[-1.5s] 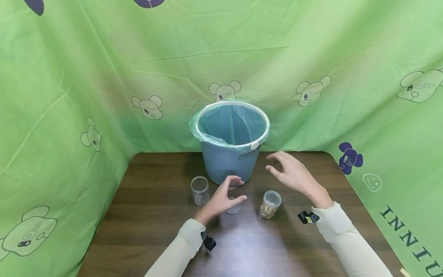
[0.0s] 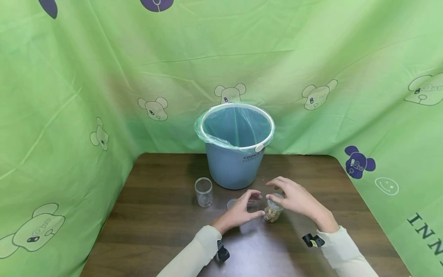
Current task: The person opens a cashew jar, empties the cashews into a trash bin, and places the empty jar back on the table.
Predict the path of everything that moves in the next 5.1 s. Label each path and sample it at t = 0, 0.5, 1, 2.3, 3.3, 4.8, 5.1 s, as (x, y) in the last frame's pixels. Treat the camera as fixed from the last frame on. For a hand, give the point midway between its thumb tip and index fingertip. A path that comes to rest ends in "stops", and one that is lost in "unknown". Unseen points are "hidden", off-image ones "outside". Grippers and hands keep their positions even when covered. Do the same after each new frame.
clear plastic jar of cashews: (273, 209) (273, 209) (274, 209) (270, 209) (262, 199) (251, 196) (250, 196)
small translucent screw lid: (276, 200) (276, 200) (277, 199) (274, 199) (268, 193) (257, 189) (257, 189)
left hand: (274, 202) (279, 202) (284, 203) (282, 204) (278, 197) (266, 197) (265, 197)
right hand: (278, 190) (278, 198) (281, 201) (279, 200) (273, 191) (263, 188) (262, 188)

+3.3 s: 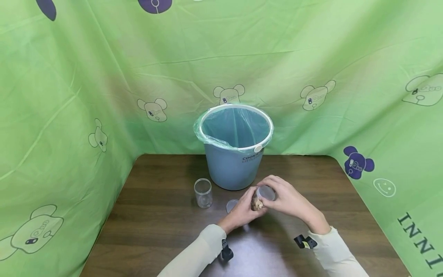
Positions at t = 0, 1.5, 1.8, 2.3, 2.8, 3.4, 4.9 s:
clear plastic jar of cashews: (261, 200) (250, 196) (249, 196) (249, 196) (248, 196) (247, 195) (245, 195)
small translucent screw lid: (267, 193) (256, 189) (256, 190) (255, 189) (255, 189) (254, 189) (252, 190)
left hand: (277, 197) (265, 197) (264, 198) (263, 197) stops
right hand: (272, 192) (262, 189) (261, 189) (261, 189) (261, 189) (261, 190) (262, 179)

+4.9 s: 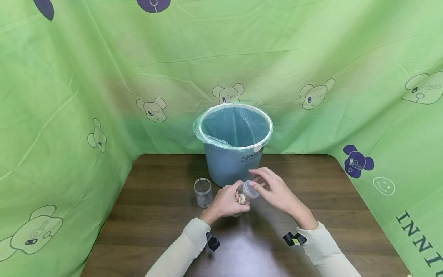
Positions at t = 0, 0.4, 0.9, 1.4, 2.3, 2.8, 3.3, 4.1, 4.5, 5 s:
right hand: (261, 178) (263, 178) (259, 186) (258, 187) (259, 188) (260, 180) (258, 184) (259, 189) (258, 188) (258, 182)

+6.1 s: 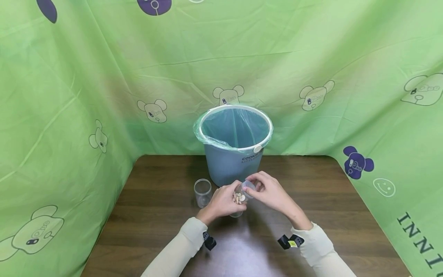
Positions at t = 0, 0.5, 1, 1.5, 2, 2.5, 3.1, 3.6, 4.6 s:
clear plastic jar of cashews: (242, 195) (242, 194) (241, 194) (240, 193) (240, 192) (237, 192) (236, 190) (235, 189) (233, 186)
left hand: (256, 198) (256, 197) (255, 197) (254, 196) (254, 195) (252, 194) (250, 193) (250, 191) (248, 189)
right hand: (257, 185) (257, 186) (258, 188) (258, 187) (259, 185) (261, 184) (262, 183) (264, 184) (265, 192)

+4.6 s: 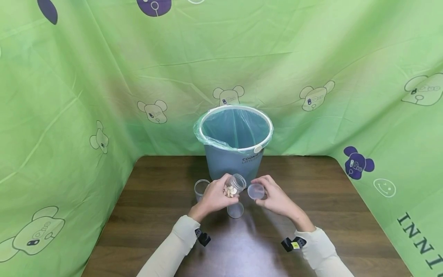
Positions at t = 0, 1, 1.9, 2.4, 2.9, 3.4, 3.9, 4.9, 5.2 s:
clear plastic jar of cashews: (233, 186) (228, 180) (223, 177) (219, 174) (217, 172) (213, 167) (210, 164) (205, 157) (204, 155)
small translucent screw lid: (256, 192) (258, 196) (258, 202) (258, 205) (257, 207) stops
left hand: (248, 189) (243, 183) (238, 179) (235, 176) (233, 174) (229, 170) (226, 166) (221, 158) (221, 157)
right hand: (265, 192) (267, 197) (268, 203) (268, 206) (266, 208) (267, 210) (267, 210) (271, 193) (275, 185)

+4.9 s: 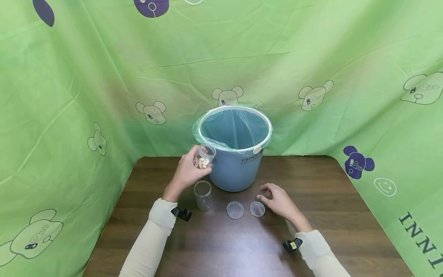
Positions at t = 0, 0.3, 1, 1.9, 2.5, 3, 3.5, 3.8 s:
clear plastic jar of cashews: (204, 158) (204, 156) (201, 153) (200, 149) (199, 144) (198, 141) stops
left hand: (221, 159) (220, 158) (218, 155) (215, 151) (214, 147) (213, 144) stops
right hand: (270, 193) (275, 185) (281, 162) (286, 137) (283, 129) (278, 123) (272, 119) (270, 118)

